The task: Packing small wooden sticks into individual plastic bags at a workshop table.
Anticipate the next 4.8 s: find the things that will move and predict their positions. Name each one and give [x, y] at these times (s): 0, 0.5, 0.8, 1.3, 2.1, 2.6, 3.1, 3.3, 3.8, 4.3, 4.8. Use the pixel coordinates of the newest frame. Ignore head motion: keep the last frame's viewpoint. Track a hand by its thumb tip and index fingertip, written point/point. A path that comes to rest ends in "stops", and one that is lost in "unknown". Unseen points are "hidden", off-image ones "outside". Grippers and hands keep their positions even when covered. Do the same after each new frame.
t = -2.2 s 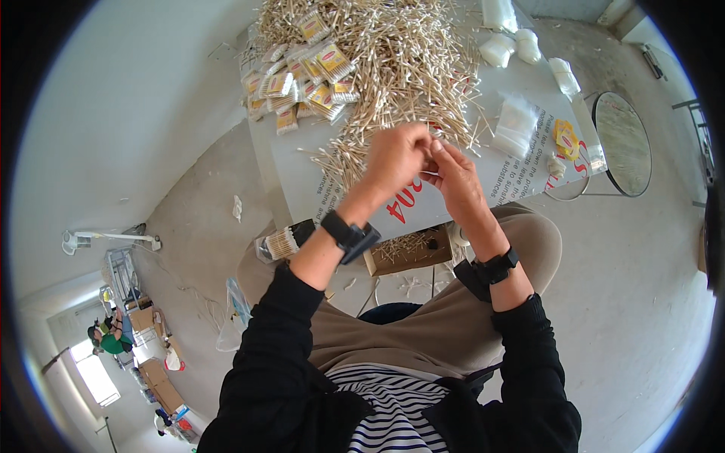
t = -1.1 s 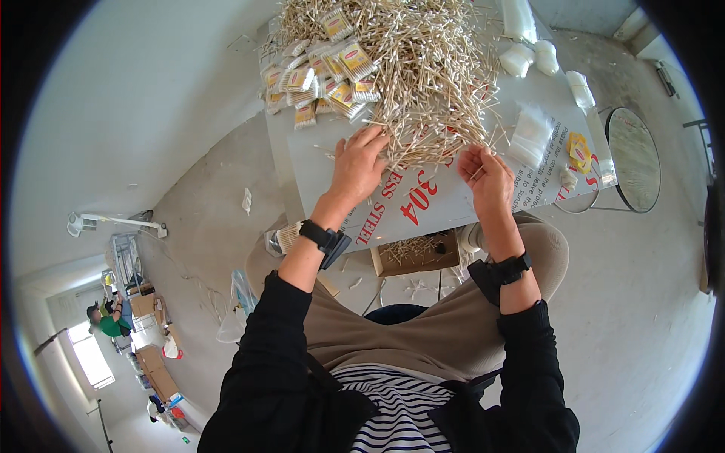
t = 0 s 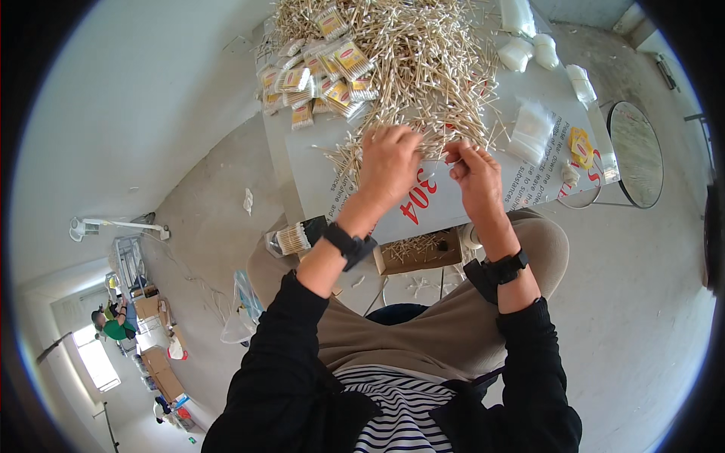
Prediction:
small bunch of wooden cotton swabs: [455, 162] [461, 158] [463, 159] [442, 168] hidden hidden hidden hidden hidden hidden hidden
left hand: [417, 153]/[420, 143] [426, 97]/[432, 97] [426, 98]/[427, 99] [439, 170]/[440, 161] [367, 162]/[367, 147] [396, 136]/[399, 133] [354, 130]/[358, 129] [354, 140]/[358, 137] [361, 173]/[362, 165] [347, 140]/[346, 126] [377, 125]/[374, 124]
right hand: [461, 142]/[449, 147] [467, 142]/[455, 153] [467, 142]/[457, 152] [444, 153]/[433, 154] [413, 235]/[412, 234] [419, 196]/[428, 211] [426, 182]/[431, 195] [425, 182]/[430, 194] [424, 183]/[424, 189] stops

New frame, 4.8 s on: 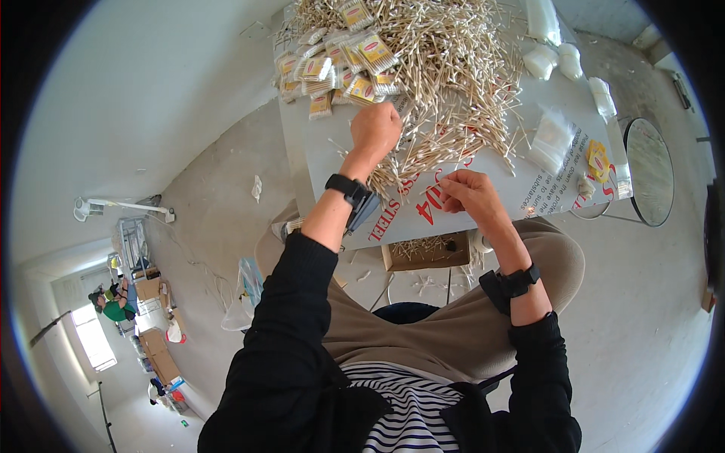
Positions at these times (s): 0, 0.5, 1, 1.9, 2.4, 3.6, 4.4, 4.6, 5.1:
small bunch of wooden cotton swabs: hidden hidden [465, 166] [462, 164] [480, 163] [479, 162] stops
left hand: [398, 120]/[394, 119] [400, 138]/[399, 139] [399, 115]/[396, 115] [453, 167]/[452, 167] [441, 126]/[446, 114] [434, 109]/[430, 111] [386, 131]/[389, 129] [394, 120]/[394, 109] [411, 119]/[411, 114]
right hand: [442, 181]/[440, 189] [443, 171]/[435, 177] [465, 155]/[450, 157] [470, 156]/[459, 157] [487, 149]/[477, 155] [479, 152]/[470, 155] stops

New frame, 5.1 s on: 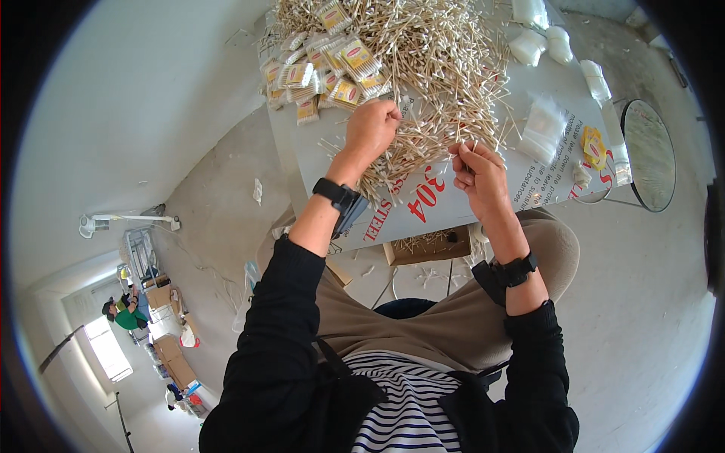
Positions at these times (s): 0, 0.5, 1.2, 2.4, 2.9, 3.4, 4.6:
left hand: [397, 117]/[397, 112] [428, 115]/[426, 109] [428, 94]/[443, 84] [389, 130]/[400, 123] [399, 133]/[400, 126] [396, 123]/[397, 123] [438, 112]/[440, 93]

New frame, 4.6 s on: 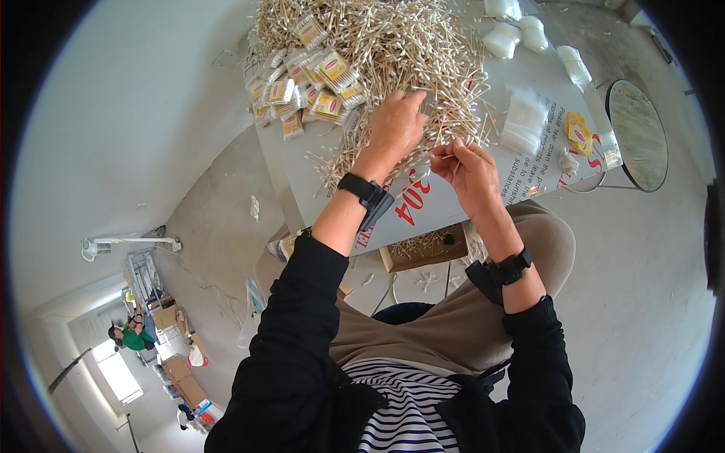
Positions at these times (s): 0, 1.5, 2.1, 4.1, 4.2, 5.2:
small bunch of wooden cotton swabs: [447, 155] [472, 151] [474, 150] [472, 149] [472, 149] [408, 241]
left hand: [420, 115]/[421, 96] [382, 119]/[393, 103] [388, 116]/[397, 104] [366, 114]/[382, 110] [374, 124]/[390, 120] [363, 143]/[375, 138]
right hand: [456, 137]/[445, 144] [465, 144]/[461, 143] [464, 144]/[461, 144] [461, 144]/[457, 143] [461, 144]/[457, 143] [417, 233]/[410, 226]

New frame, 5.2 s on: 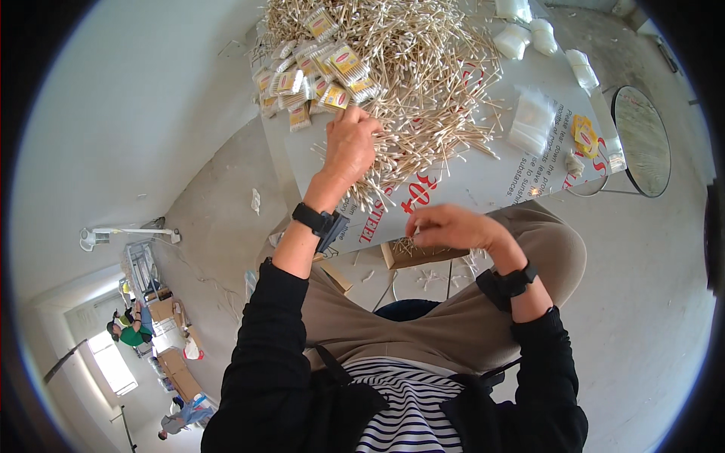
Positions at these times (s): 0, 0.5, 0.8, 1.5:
left hand: [370, 137]/[381, 133] [381, 122]/[392, 110] [426, 123]/[441, 101] [465, 130]/[474, 111]
right hand: [422, 229]/[415, 221] [420, 234]/[416, 226] [422, 203]/[422, 206] [435, 175]/[435, 185]

